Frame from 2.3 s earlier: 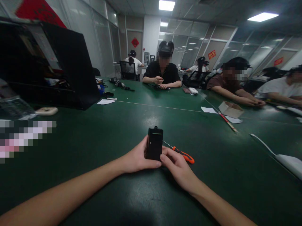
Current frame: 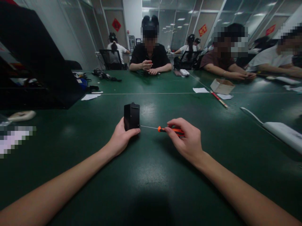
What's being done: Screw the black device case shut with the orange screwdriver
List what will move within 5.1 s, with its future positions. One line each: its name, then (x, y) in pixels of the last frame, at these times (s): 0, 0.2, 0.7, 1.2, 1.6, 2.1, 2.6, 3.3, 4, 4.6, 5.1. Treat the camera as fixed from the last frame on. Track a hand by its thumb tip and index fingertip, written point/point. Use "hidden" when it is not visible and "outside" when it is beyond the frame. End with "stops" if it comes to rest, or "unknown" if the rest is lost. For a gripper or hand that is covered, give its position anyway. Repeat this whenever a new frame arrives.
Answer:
right hand: (166, 127)/(167, 125) (166, 128)/(166, 126) (166, 126)/(167, 126) (166, 126)/(167, 126) (166, 127)/(170, 118) (168, 125)/(167, 122) (172, 118)/(167, 118) (161, 124)/(157, 133) (158, 134)/(160, 134) (159, 129)/(160, 129) (160, 129)/(159, 129)

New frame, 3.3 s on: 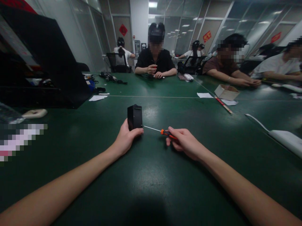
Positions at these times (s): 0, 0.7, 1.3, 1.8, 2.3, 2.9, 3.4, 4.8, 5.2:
black device case with green circuit board: (134, 118) (138, 121) (139, 122) (141, 123) (140, 123) (140, 124) (140, 125) stops
black case cover plate: (138, 117) (142, 120) (143, 121) (145, 122) (145, 123) (146, 123) (145, 124) stops
right hand: (167, 127)/(161, 137) (163, 137)/(164, 138) (165, 133)/(165, 133) (166, 133)/(164, 133) (166, 138)/(167, 132) (166, 138)/(166, 133) (164, 140)/(164, 136) (165, 139)/(162, 134) (165, 137)/(162, 134)

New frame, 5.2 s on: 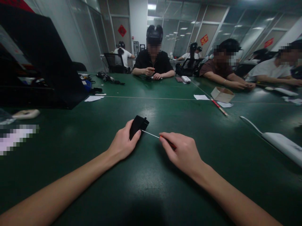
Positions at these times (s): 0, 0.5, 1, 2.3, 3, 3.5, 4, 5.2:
black device case with green circuit board: (138, 127) (138, 127) (140, 131) (147, 147) (139, 139) (139, 138) (139, 139) (137, 144)
black case cover plate: (143, 127) (143, 126) (140, 130) (147, 147) (139, 138) (139, 138) (139, 139) (137, 143)
orange and black screwdriver: (164, 139) (164, 139) (160, 143) (160, 140) (175, 136) (175, 136) (175, 139) (170, 145)
left hand: (140, 130)/(137, 120) (139, 131)/(137, 120) (138, 129)/(144, 126) (154, 156)/(155, 138) (144, 145)/(144, 132) (144, 144)/(144, 132) (144, 145)/(144, 132) (143, 150)/(145, 139)
right hand: (161, 140)/(158, 136) (161, 141)/(158, 136) (151, 145)/(150, 144) (154, 140)/(152, 144) (171, 139)/(168, 134) (170, 139)/(168, 134) (168, 140)/(170, 136) (162, 147)/(165, 147)

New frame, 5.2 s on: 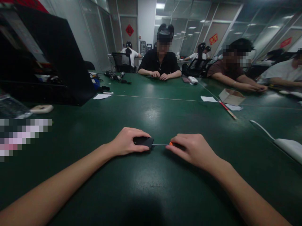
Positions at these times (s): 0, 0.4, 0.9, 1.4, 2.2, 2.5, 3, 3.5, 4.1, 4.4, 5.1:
black device case with green circuit board: (143, 143) (143, 143) (147, 147) (148, 148) (150, 148) (149, 147) (149, 147) (153, 153) (159, 161) (162, 149) (166, 141)
black case cover plate: (143, 141) (143, 141) (147, 145) (148, 145) (150, 146) (149, 144) (150, 145) (153, 151) (153, 157) (155, 148) (144, 133)
orange and black screwdriver: (176, 146) (173, 144) (166, 144) (166, 143) (165, 143) (171, 140) (174, 139) (174, 136) (177, 139) stops
left hand: (149, 149)/(151, 139) (149, 148)/(151, 138) (152, 155)/(153, 139) (149, 154)/(150, 140) (151, 154)/(152, 140) (150, 150)/(150, 138) (151, 151)/(150, 139) (153, 163)/(155, 142) (154, 174)/(159, 149) (158, 165)/(161, 134) (146, 127)/(149, 120)
right hand: (169, 147)/(171, 147) (164, 147)/(167, 146) (162, 147)/(158, 143) (165, 144)/(161, 140) (163, 145)/(157, 141) (170, 142)/(166, 140) (171, 140)/(172, 138) (169, 134)/(164, 140) (161, 152)/(150, 145) (162, 144)/(155, 140) (170, 138)/(161, 134)

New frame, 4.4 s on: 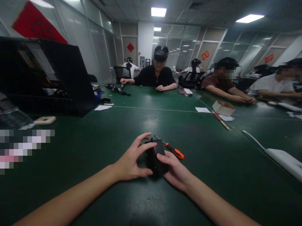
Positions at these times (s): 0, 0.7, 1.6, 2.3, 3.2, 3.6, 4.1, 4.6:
black device case with green circuit board: (157, 159) (160, 151) (155, 165) (155, 161) (157, 162) (156, 162) (153, 163) (153, 163)
black case cover plate: (151, 158) (141, 143) (142, 146) (142, 143) (141, 143) (141, 144) (144, 147) (144, 147)
left hand: (153, 175)/(156, 145) (143, 138)/(146, 131) (152, 154)/(150, 138) (151, 151)/(149, 136) (151, 149)/(149, 137) (153, 149)/(148, 136) (157, 156)/(152, 138) (157, 157)/(152, 138)
right hand: (157, 155)/(151, 150) (164, 149)/(157, 144) (153, 157)/(147, 150) (151, 162)/(149, 150) (154, 155)/(149, 150) (159, 146)/(148, 149) (157, 150)/(150, 144) (157, 151)/(151, 145)

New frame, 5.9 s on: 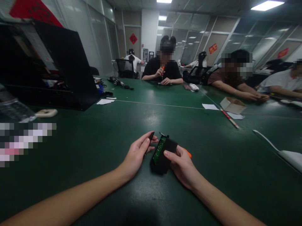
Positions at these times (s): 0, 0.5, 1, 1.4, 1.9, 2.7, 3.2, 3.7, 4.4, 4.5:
black device case with green circuit board: (163, 156) (165, 154) (164, 156) (163, 156) (161, 155) (158, 155) (158, 154) (158, 156) (154, 156) (154, 156)
black case cover plate: (149, 141) (156, 149) (157, 152) (156, 153) (155, 153) (157, 152) (158, 151) (156, 152) (153, 153) (153, 153)
left hand: (151, 137)/(156, 133) (159, 147)/(158, 134) (161, 150)/(160, 137) (160, 148)/(159, 135) (160, 144)/(159, 134) (154, 141)/(155, 132) (155, 143)/(156, 132) (154, 144)/(158, 132) (150, 135)/(157, 134) (148, 133)/(156, 133)
right hand: (164, 150)/(161, 141) (162, 152)/(162, 140) (159, 156)/(160, 142) (159, 155)/(158, 141) (159, 151)/(161, 134) (159, 159)/(159, 137) (159, 154)/(159, 137) (159, 157)/(157, 137) (157, 159)/(155, 140) (158, 158)/(154, 141)

